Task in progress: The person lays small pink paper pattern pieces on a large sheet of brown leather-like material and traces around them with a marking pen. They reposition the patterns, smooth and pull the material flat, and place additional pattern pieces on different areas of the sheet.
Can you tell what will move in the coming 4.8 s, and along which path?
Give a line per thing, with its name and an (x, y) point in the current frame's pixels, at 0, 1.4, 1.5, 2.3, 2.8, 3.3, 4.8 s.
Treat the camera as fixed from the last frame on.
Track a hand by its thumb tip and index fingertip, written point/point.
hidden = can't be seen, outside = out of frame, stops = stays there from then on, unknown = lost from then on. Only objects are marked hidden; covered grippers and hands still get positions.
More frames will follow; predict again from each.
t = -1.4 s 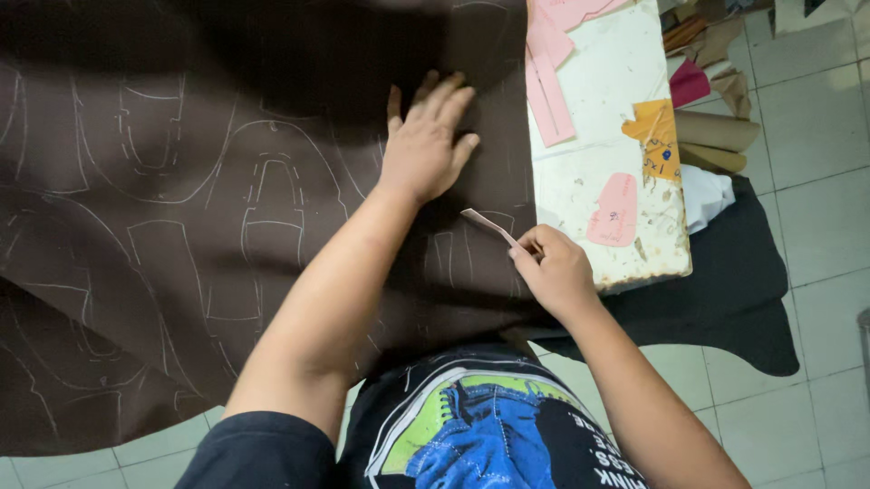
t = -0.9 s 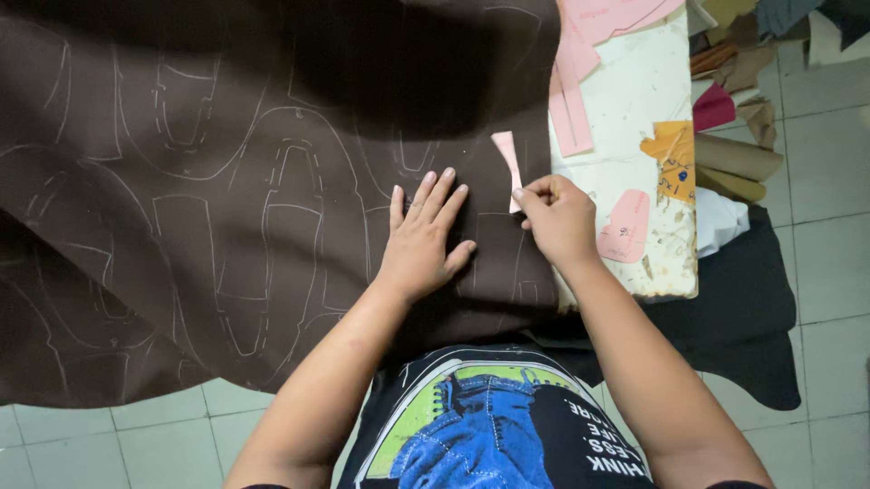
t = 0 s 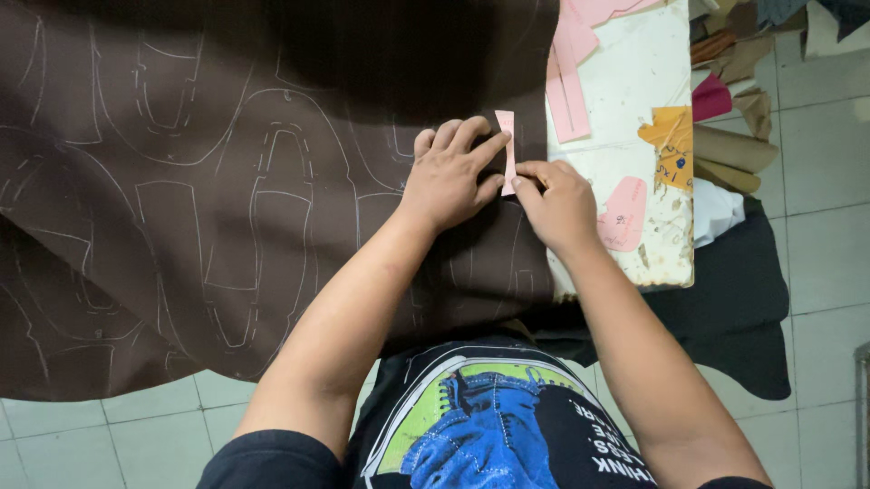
narrow hourglass-shaped pink paper pattern: (510, 153) (519, 137) (518, 136) (512, 138) (519, 150) (500, 157) (496, 162)
left hand: (498, 183)/(504, 137) (420, 279)/(417, 239) (420, 280)/(415, 235) (415, 282)/(409, 235) (417, 267)/(415, 248) (424, 181)/(431, 167) (481, 206)/(473, 191)
right hand: (515, 178)/(517, 163) (506, 183)/(519, 147) (498, 185)/(518, 146) (496, 186)/(513, 143) (521, 188)/(529, 165) (497, 187)/(501, 185) (515, 203)/(520, 172)

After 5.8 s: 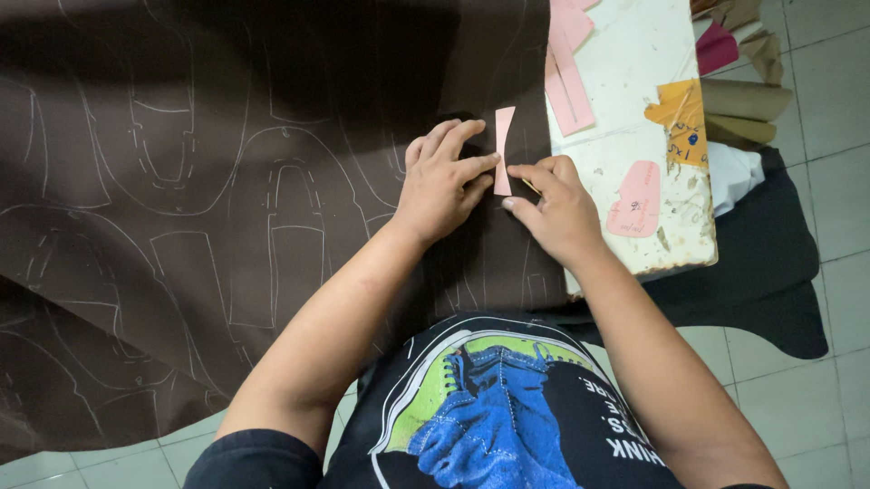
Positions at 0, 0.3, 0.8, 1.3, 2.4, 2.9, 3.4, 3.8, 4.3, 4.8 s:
narrow hourglass-shaped pink paper pattern: (500, 149) (501, 150) (509, 162) (510, 161) stops
thin gold marking pen: (530, 186) (535, 141) (545, 127) (530, 200) hidden (539, 192) (538, 197) (552, 195) (563, 195) (550, 198)
left hand: (489, 188)/(497, 160) (493, 193)/(498, 160) (498, 197)/(503, 159) (482, 180)/(495, 154) (438, 153)/(461, 127) (472, 166)/(485, 137) (501, 201)/(502, 142) (504, 201)/(506, 143) stops
right hand: (513, 201)/(513, 169) (524, 146)/(518, 114) (522, 142)/(520, 115) (504, 208)/(531, 183) (520, 204)/(523, 171) (519, 203)/(523, 171) (522, 205)/(520, 173) (536, 198)/(529, 171) (545, 195)/(534, 171) (522, 203)/(525, 174)

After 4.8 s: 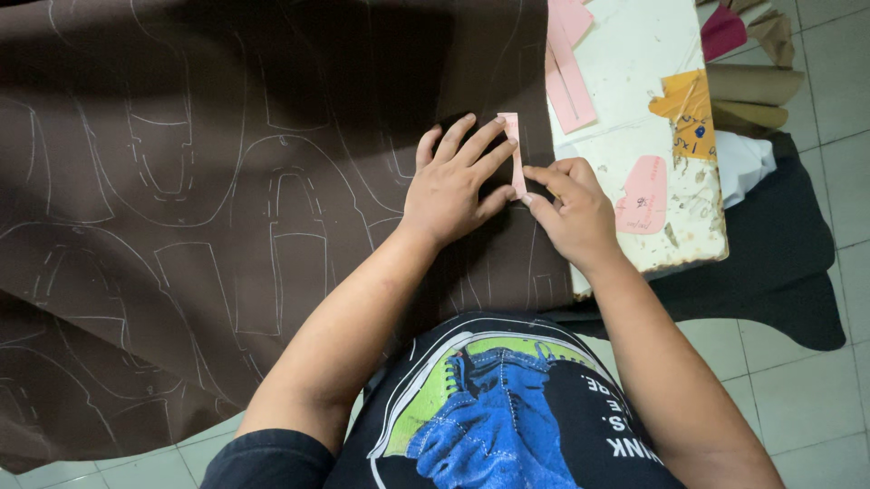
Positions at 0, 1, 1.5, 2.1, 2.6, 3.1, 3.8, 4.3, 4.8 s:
thin gold marking pen: (555, 196) (552, 140) (551, 105) (547, 109) (549, 125) (560, 191) (542, 195) (546, 180) (556, 128)
left hand: (508, 193)/(509, 142) (513, 197)/(511, 138) (515, 201)/(513, 140) (516, 200)/(515, 139) (515, 194)/(516, 163) (514, 183)/(518, 150) (518, 185)/(518, 151) (521, 192)/(519, 123) (521, 197)/(522, 125)
right hand: (526, 201)/(528, 172) (528, 198)/(528, 172) (547, 98)/(537, 99) (533, 108)/(532, 104) (542, 127)/(541, 123) (552, 194)/(551, 187) (531, 197)/(530, 189) (536, 181)/(535, 177) (550, 127)/(548, 122)

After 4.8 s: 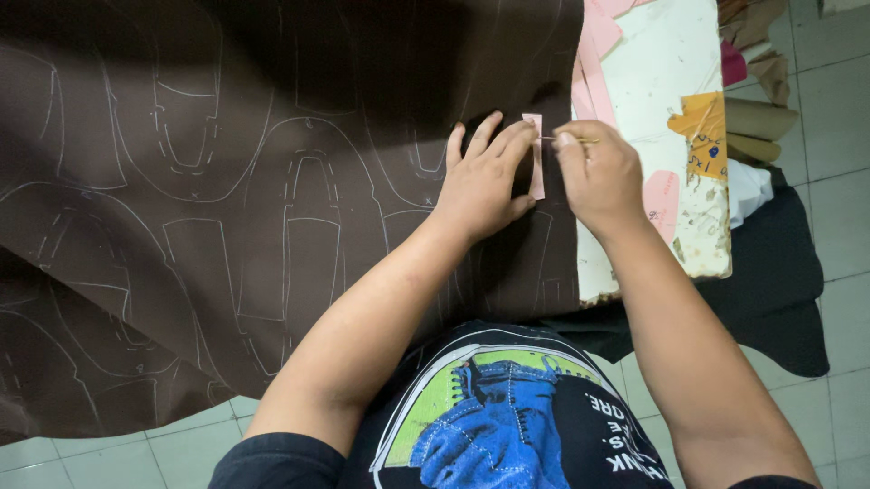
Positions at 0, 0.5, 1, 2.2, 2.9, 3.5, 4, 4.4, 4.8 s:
narrow hourglass-shaped pink paper pattern: (537, 156) (539, 158) (535, 157) (524, 162) (507, 171) (503, 174) (504, 175) (504, 176) (507, 169)
thin gold marking pen: (568, 139) (562, 132) (564, 135) (555, 130) (547, 145) (544, 150) (548, 153) (544, 158) (541, 165)
left hand: (527, 203)/(535, 133) (528, 207)/(537, 155) (519, 200)/(521, 136) (426, 195)/(437, 171) (481, 213)/(479, 204) (479, 216)/(475, 207) (478, 218)/(475, 210) (476, 218)/(475, 210) (481, 214)/(500, 182)
right hand: (563, 136)/(561, 132) (548, 128)/(547, 125) (561, 143)/(559, 132) (529, 179)/(549, 116) (522, 171)/(530, 133) (530, 175)/(523, 139) (528, 176)/(525, 141) (517, 182)/(525, 143) (517, 180)/(523, 141)

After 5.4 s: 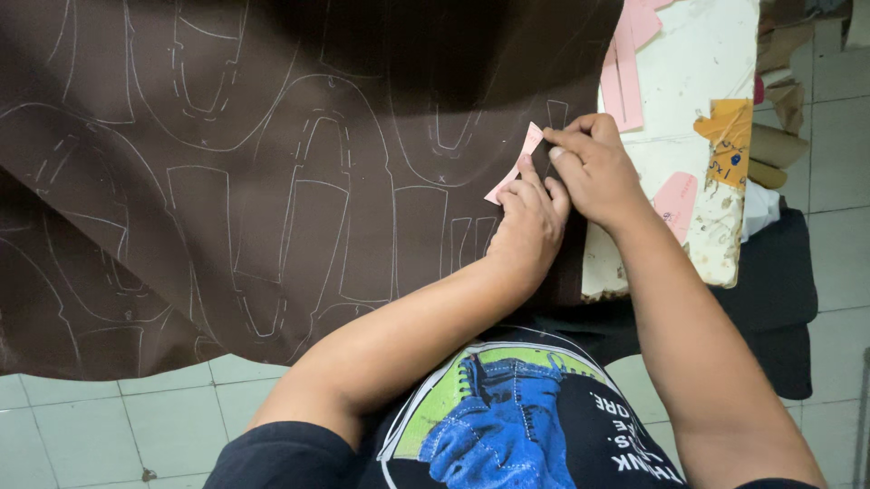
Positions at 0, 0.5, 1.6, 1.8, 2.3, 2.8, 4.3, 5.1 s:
narrow hourglass-shaped pink paper pattern: (519, 164) (530, 146) (511, 181) (518, 171) (533, 144) (536, 141) (523, 164) (518, 157)
thin gold marking pen: (567, 145) (509, 181) (527, 164) (546, 135) (560, 115) (572, 132) (521, 211) (526, 204)
left hand: (541, 211)/(544, 175) (540, 245)/(548, 210) (545, 231)/(547, 194) (546, 212)/(545, 179) (533, 198)/(538, 183) (514, 187)/(530, 166) (516, 179)/(524, 146) (460, 222)/(456, 190)
right hand: (553, 149)/(545, 126) (506, 184)/(504, 186) (516, 172)/(521, 172) (530, 141)/(538, 142) (543, 114)/(550, 117) (561, 132)/(569, 132) (509, 214)/(512, 207) (509, 210)/(518, 192)

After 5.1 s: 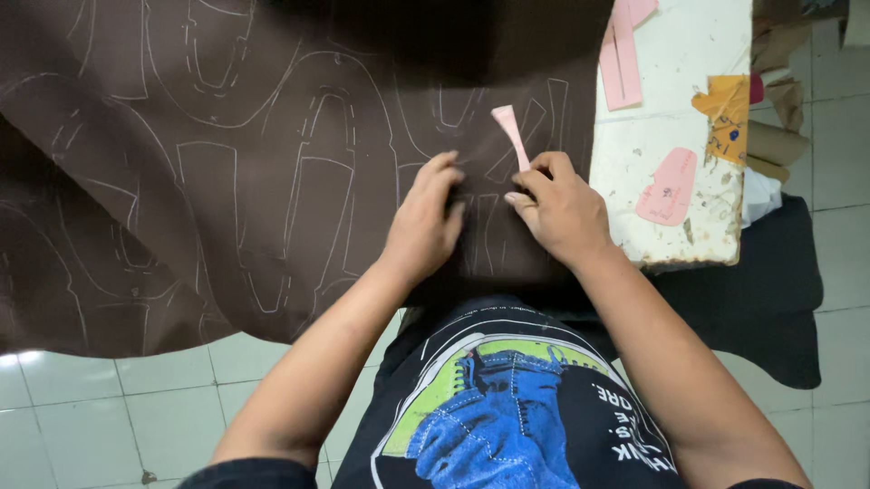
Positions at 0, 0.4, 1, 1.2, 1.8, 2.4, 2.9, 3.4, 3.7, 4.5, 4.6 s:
narrow hourglass-shaped pink paper pattern: (519, 147) (543, 176) (582, 211) (579, 201) (566, 188) (572, 224) (562, 257) (545, 260) (545, 209) (562, 147) (561, 148)
large brown leather-like sheet: (326, 160) (327, 151) (317, 178) (325, 183) (331, 220) (316, 229) (331, 267) (321, 250) (312, 235) (321, 239) (319, 241)
left hand: (462, 210)/(458, 178) (412, 293)/(414, 265) (385, 304)/(390, 297) (396, 309)/(398, 296) (415, 266)/(396, 226) (486, 117)/(484, 55) outside unknown
right hand: (511, 199)/(520, 181) (542, 198)/(553, 186) (575, 223)/(578, 226) (572, 214)/(575, 216) (554, 197)/(558, 201) (563, 234)/(570, 241) (559, 267)/(566, 273) (549, 273)/(555, 279) (543, 223)/(541, 221) (557, 156)/(555, 159) (554, 156)/(553, 161)

